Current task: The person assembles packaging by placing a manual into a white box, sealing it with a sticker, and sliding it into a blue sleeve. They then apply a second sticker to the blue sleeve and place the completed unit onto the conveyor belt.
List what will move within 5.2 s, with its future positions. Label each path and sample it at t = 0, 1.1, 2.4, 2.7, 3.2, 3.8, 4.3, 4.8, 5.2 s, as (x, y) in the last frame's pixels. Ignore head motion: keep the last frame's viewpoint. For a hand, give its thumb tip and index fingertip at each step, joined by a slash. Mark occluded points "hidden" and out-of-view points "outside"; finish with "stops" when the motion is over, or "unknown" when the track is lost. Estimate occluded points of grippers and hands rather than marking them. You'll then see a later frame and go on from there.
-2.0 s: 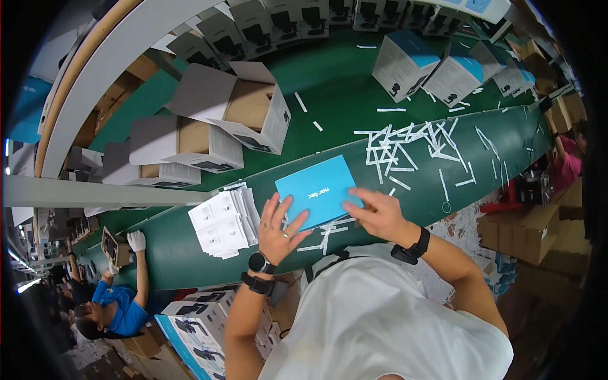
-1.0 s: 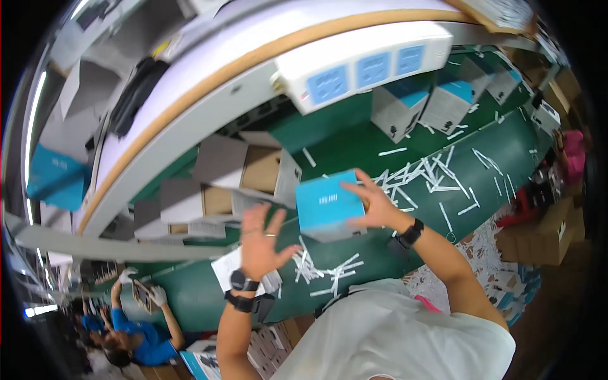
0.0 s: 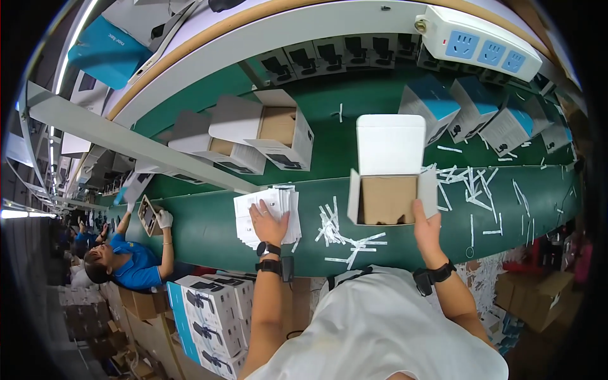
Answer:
white product box with blue lid: (390, 195) (372, 197) (374, 196) (385, 193) (387, 195) (383, 195) (383, 196) (394, 199) (393, 202)
white folded manual: (266, 211) (325, 202) (340, 199) hidden hidden hidden hidden hidden hidden
small gold pick tool: hidden hidden (410, 234) (414, 218) (421, 192) (412, 180) (403, 167) (391, 193) (380, 215)
white adhesive backing strip: hidden hidden hidden hidden hidden (347, 190) (381, 192) (366, 185) hidden
white adhesive backing strip: hidden hidden hidden hidden hidden hidden hidden (369, 219) (359, 227)
left hand: (284, 214)/(262, 200) (314, 212)/(301, 198) (342, 213)/(329, 194) (379, 231)/(372, 196) (380, 232)/(389, 205) (382, 232)/(385, 216) (380, 233)/(387, 211) (379, 240)/(378, 217) (377, 239)/(376, 219)
right hand: (415, 200)/(415, 197) (412, 233)/(408, 230) (400, 234)/(394, 212) (401, 231)/(399, 215) (410, 188)/(416, 186) (350, 189)/(359, 186) (385, 164)/(388, 151) (390, 198)/(379, 196) (368, 224)/(375, 212)

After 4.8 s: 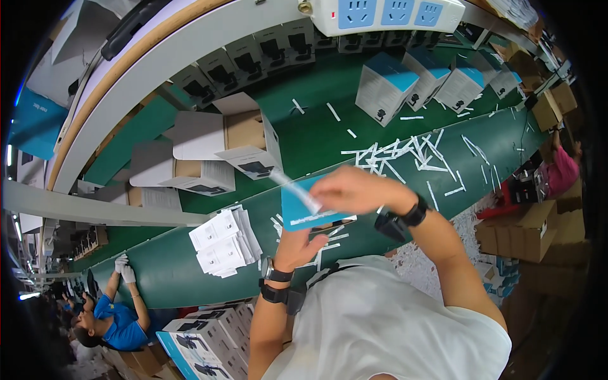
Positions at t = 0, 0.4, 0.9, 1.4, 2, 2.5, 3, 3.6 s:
white product box with blue lid: (316, 201) (313, 206) (315, 199) (308, 195) (310, 190) (323, 189) (345, 170) (370, 114)
small gold pick tool: (324, 190) (318, 214) (401, 151) (355, 219) (349, 226) (349, 198) hidden hidden
white adhesive backing strip: (313, 218) (305, 228) (386, 149) hidden hidden hidden hidden hidden
left hand: (328, 235)/(322, 213) (325, 235)/(319, 217) (317, 229)/(290, 204) (303, 234)/(298, 216) (329, 225)/(329, 195) (318, 227)/(291, 180) (340, 198)/(319, 159) (328, 132)/(332, 108)
right hand: (320, 197)/(313, 197) (308, 226)/(312, 213) (392, 161)/(392, 144) (339, 218)/(337, 205) (347, 223)/(339, 209) (336, 224)/(328, 176) (351, 181)/(354, 144) (384, 95)/(392, 106)

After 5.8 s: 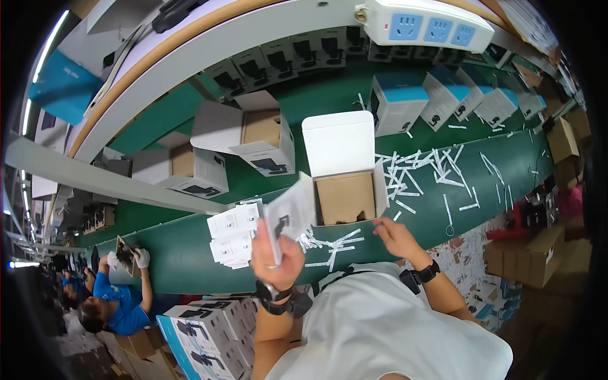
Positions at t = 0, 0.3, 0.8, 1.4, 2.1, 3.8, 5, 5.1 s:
white product box with blue lid: (345, 195) (345, 195) (339, 196) (336, 200) (336, 201) (341, 194) (336, 209) (335, 207)
white folded manual: (289, 215) (309, 205) (310, 203) (309, 203) hidden hidden hidden hidden
small gold pick tool: hidden hidden (397, 211) hidden hidden (381, 138) (341, 216) (339, 217)
left hand: (269, 242)/(248, 225) (285, 225)/(269, 207) (313, 216)/(294, 194) (315, 217)/(292, 199) (320, 222)/(304, 200) (350, 228)/(353, 202) (339, 239)/(333, 221) (339, 238)/(332, 219)
right hand: (380, 227)/(375, 221) (387, 229)/(383, 224) (383, 209)/(377, 194) (369, 217)/(358, 206) (368, 220)/(358, 208) (387, 99)/(366, 114) (329, 224)/(337, 215) (329, 227)/(336, 219)

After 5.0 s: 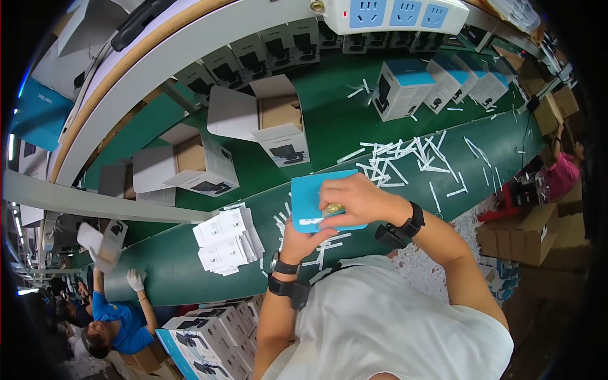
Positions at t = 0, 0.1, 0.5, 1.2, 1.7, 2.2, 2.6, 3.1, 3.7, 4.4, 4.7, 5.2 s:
white product box with blue lid: (328, 201) (327, 200) (322, 198) (319, 203) (320, 199) (324, 206) (361, 105) (351, 95) stops
white product box with blue lid: (278, 122) (278, 122) (278, 122) (278, 122) (278, 122) (278, 122) (277, 117) (304, 163) (282, 212) (278, 212) (285, 210) (289, 206)
white folded manual: hidden hidden hidden hidden hidden hidden hidden hidden (215, 233) (244, 228) hidden hidden
small gold pick tool: (334, 208) (333, 210) (391, 186) hidden hidden (369, 204) (363, 209) (355, 215) (346, 223) (355, 220) (360, 219) (336, 195)
left hand: (334, 232)/(327, 214) (334, 231)/(326, 212) (329, 223)/(293, 190) (313, 236)/(308, 206) (339, 229)/(337, 199) (319, 232)/(306, 181) (275, 141)/(275, 127) (277, 203)/(286, 188) (234, 231)/(219, 224) (247, 243)/(232, 231) (263, 234)/(241, 221) (306, 240)/(302, 211)
right hand: (323, 217)/(330, 208) (323, 221)/(330, 211) (375, 190)/(377, 165) (348, 230)/(345, 217) (349, 225)/(348, 199) (354, 220)/(345, 178) (367, 113)/(382, 93) (330, 149)/(337, 130) (330, 226)/(331, 206) (355, 236)/(350, 234) (343, 224)/(336, 205) (325, 195)/(329, 191)

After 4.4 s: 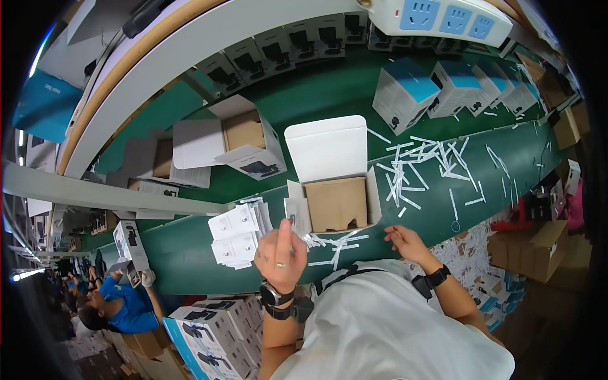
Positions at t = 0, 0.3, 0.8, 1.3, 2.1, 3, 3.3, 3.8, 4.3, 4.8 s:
white product box with blue lid: (335, 201) (334, 200) (337, 197) (339, 198) (350, 194) (343, 195) (346, 198) (334, 204) stops
small gold pick tool: (401, 218) (407, 217) (385, 190) (378, 193) (409, 136) (414, 127) (389, 139) (344, 204) (347, 216) (422, 175)
left hand: (294, 232)/(285, 218) (305, 225)/(283, 208) (348, 234)/(350, 203) (350, 233)/(351, 204) (361, 224)/(358, 196) (359, 225)/(356, 199) (363, 239)/(355, 202) (338, 244)/(330, 220) (349, 233)/(341, 211) (340, 227)/(327, 207)
right hand: (390, 234)/(385, 232) (390, 220)/(385, 200) (375, 189)/(379, 185) (361, 192)/(367, 189) (400, 117)/(394, 112) (406, 141)/(413, 125) (393, 117)/(377, 132) (331, 213)/(336, 204) (334, 227)/(341, 214) (404, 182)/(403, 157)

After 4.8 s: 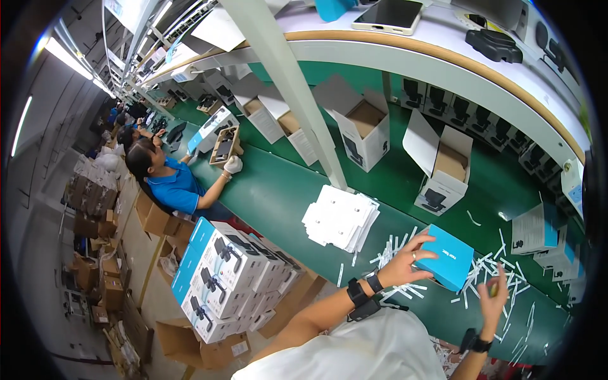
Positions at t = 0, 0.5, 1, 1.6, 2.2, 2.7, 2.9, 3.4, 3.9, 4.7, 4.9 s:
white product box with blue lid: (446, 257) (444, 251) (449, 252) (446, 255) (525, 209) stops
white product box with blue lid: (446, 169) (446, 169) (446, 169) (446, 169) (446, 179) (441, 226) (447, 222) (451, 254) (443, 250) (444, 245) (442, 244)
white folded manual: hidden hidden hidden hidden hidden hidden hidden (340, 206) (395, 213) hidden hidden
small gold pick tool: (494, 289) (477, 282) (457, 273) hidden hidden (469, 253) (468, 265) (464, 292) (448, 305) (453, 286) hidden
left hand: (429, 276)/(436, 255) (411, 275)/(428, 255) (422, 274)/(441, 253) (411, 260)/(435, 219) (429, 180)/(432, 175) (400, 235)/(415, 220) (413, 240)/(407, 202) (346, 236)/(339, 214) (356, 232)/(361, 220) (437, 269)/(452, 238) (435, 279)/(456, 256)
right hand: (481, 283)/(495, 266) (438, 289)/(448, 275) (437, 279)/(457, 252) (419, 272)/(444, 238) (503, 208)/(523, 204) (455, 249)/(468, 238) (469, 241)/(472, 235) (454, 283)/(457, 279) (440, 299)/(439, 295) (453, 282)/(460, 266) (473, 264)/(475, 259)

